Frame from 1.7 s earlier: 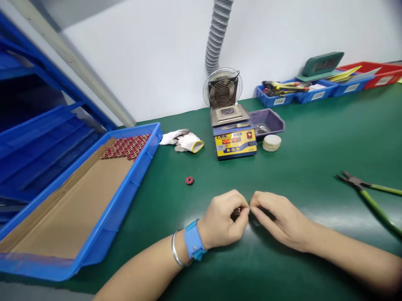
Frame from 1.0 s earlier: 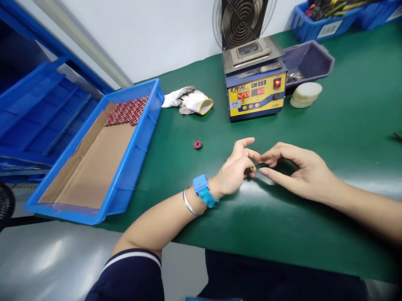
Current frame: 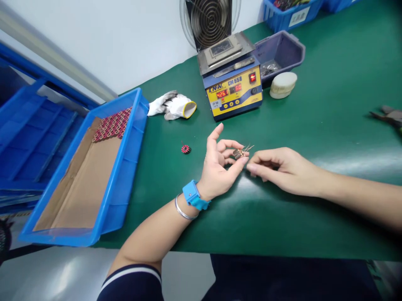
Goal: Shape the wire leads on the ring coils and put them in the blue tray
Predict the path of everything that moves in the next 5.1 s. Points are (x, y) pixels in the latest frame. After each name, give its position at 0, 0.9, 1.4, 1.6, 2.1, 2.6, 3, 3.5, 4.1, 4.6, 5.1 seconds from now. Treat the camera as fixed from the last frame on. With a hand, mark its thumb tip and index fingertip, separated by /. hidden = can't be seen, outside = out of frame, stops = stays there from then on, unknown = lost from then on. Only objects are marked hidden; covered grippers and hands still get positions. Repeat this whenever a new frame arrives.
copper-wound ring coil: (239, 155) (246, 161) (242, 159) (267, 144) (276, 141) (286, 137) stops
red-wound ring coil: (186, 150) (186, 150) (186, 150) (186, 150) (183, 151) (238, 158) (242, 161) (247, 168) (247, 166) stops
left hand: (252, 157)/(222, 125) (262, 169)/(235, 129) (251, 166)/(243, 145) (237, 151)/(217, 133) (196, 153)/(177, 146) (256, 169)/(239, 153) (255, 174)/(244, 158) (253, 177)/(251, 164) (262, 181)/(251, 161) (259, 179)/(249, 162) (261, 175)/(254, 161)
right hand: (247, 164)/(258, 173) (254, 176)/(245, 144) (247, 165)/(238, 154) (263, 149)/(260, 144) (256, 148)/(255, 140) (252, 168)/(242, 151) (251, 165)/(244, 161) (256, 164)/(258, 167) (251, 166)/(253, 169) (254, 176)/(256, 179) (253, 166)/(254, 169)

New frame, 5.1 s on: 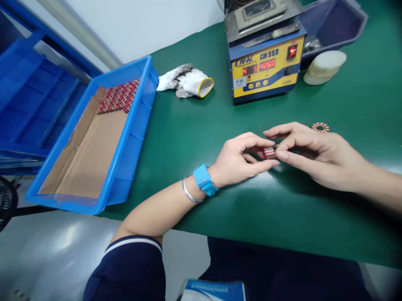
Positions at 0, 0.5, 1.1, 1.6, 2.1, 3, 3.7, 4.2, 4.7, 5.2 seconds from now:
left hand: (286, 166)/(278, 150) (279, 161)/(275, 143) (277, 159)/(282, 145) (276, 159)/(280, 143) (277, 159)/(278, 144) (280, 163)/(270, 145) (277, 158)/(271, 144) (276, 158)/(273, 143) stops
right hand: (276, 156)/(275, 159) (284, 155)/(291, 150) (282, 152)/(282, 148) (281, 153)/(281, 149) (284, 151)/(285, 147) (279, 157)/(283, 158) (281, 158)/(288, 156) (283, 153)/(287, 151) (282, 156)/(286, 158) (279, 158)/(281, 160)

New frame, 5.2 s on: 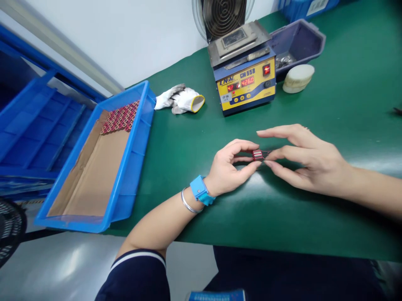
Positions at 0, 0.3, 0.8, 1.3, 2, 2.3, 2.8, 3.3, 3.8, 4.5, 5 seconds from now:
red-wound ring coil: (258, 156) (257, 154) (257, 158) (258, 156) (259, 156) (258, 155) (256, 151) (257, 159) (254, 175) (252, 177) (245, 170)
left hand: (264, 165)/(262, 152) (263, 165)/(262, 151) (267, 169)/(263, 155) (263, 166)/(264, 154) (265, 166)/(261, 150) (264, 165)/(258, 142) (264, 162)/(255, 146) (267, 157)/(254, 153) (264, 169)/(261, 159) (267, 172)/(261, 173) (261, 172)/(259, 176)
right hand: (267, 162)/(268, 164) (271, 158)/(270, 159) (268, 161)/(267, 161) (270, 151)/(266, 147) (274, 154)/(274, 156) (269, 158)/(268, 160) (271, 160)/(262, 154) (274, 157)/(265, 161) (273, 168)/(268, 173) (271, 170)/(272, 175) (276, 166)/(276, 170)

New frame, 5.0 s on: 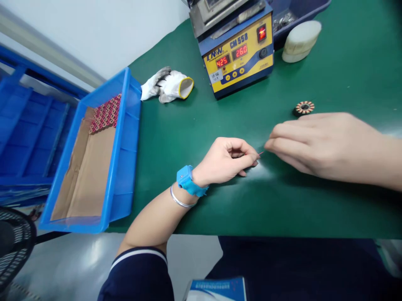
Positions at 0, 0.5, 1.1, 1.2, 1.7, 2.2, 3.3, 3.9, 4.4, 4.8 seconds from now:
red-wound ring coil: (242, 157) (240, 154) (241, 151) (241, 151) (241, 152) (242, 155) (244, 161) (243, 156) (246, 165) (243, 161)
left hand: (259, 158)/(258, 163) (260, 153)/(255, 156) (255, 143)/(249, 147) (255, 143)/(249, 147) (253, 144)/(250, 149) (254, 146)/(252, 151) (256, 151)/(253, 155) (260, 155)/(256, 163) (265, 153)/(255, 158) (261, 154)/(255, 159)
right hand: (276, 149)/(276, 154) (266, 149)/(266, 154) (261, 147)/(251, 146) (262, 147)/(250, 144) (262, 146)/(250, 148) (262, 149)/(258, 152) (268, 148)/(260, 151) (259, 156)/(272, 162) (266, 153)/(266, 157) (265, 156)/(265, 153)

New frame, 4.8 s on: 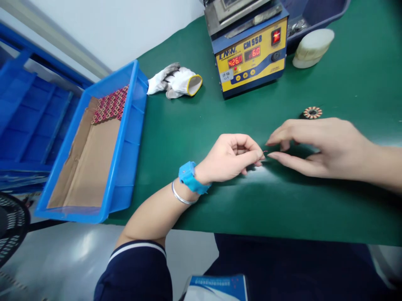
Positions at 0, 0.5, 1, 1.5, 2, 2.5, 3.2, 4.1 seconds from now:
red-wound ring coil: (249, 161) (252, 164) (252, 165) (248, 158) (245, 152) (247, 154) (261, 140) (257, 145)
left hand: (267, 155)/(260, 159) (266, 156)/(261, 165) (268, 157)/(263, 165) (267, 154)/(263, 162) (268, 154)/(260, 155) (253, 141)/(255, 133) (267, 147)/(260, 125) (260, 153)/(268, 125)
right hand: (271, 157)/(271, 154) (266, 154)/(280, 164) (265, 155)/(281, 166) (266, 154)/(281, 164) (286, 132)/(291, 143) (263, 154)/(262, 149) (275, 139)/(274, 137) (271, 144)/(275, 143)

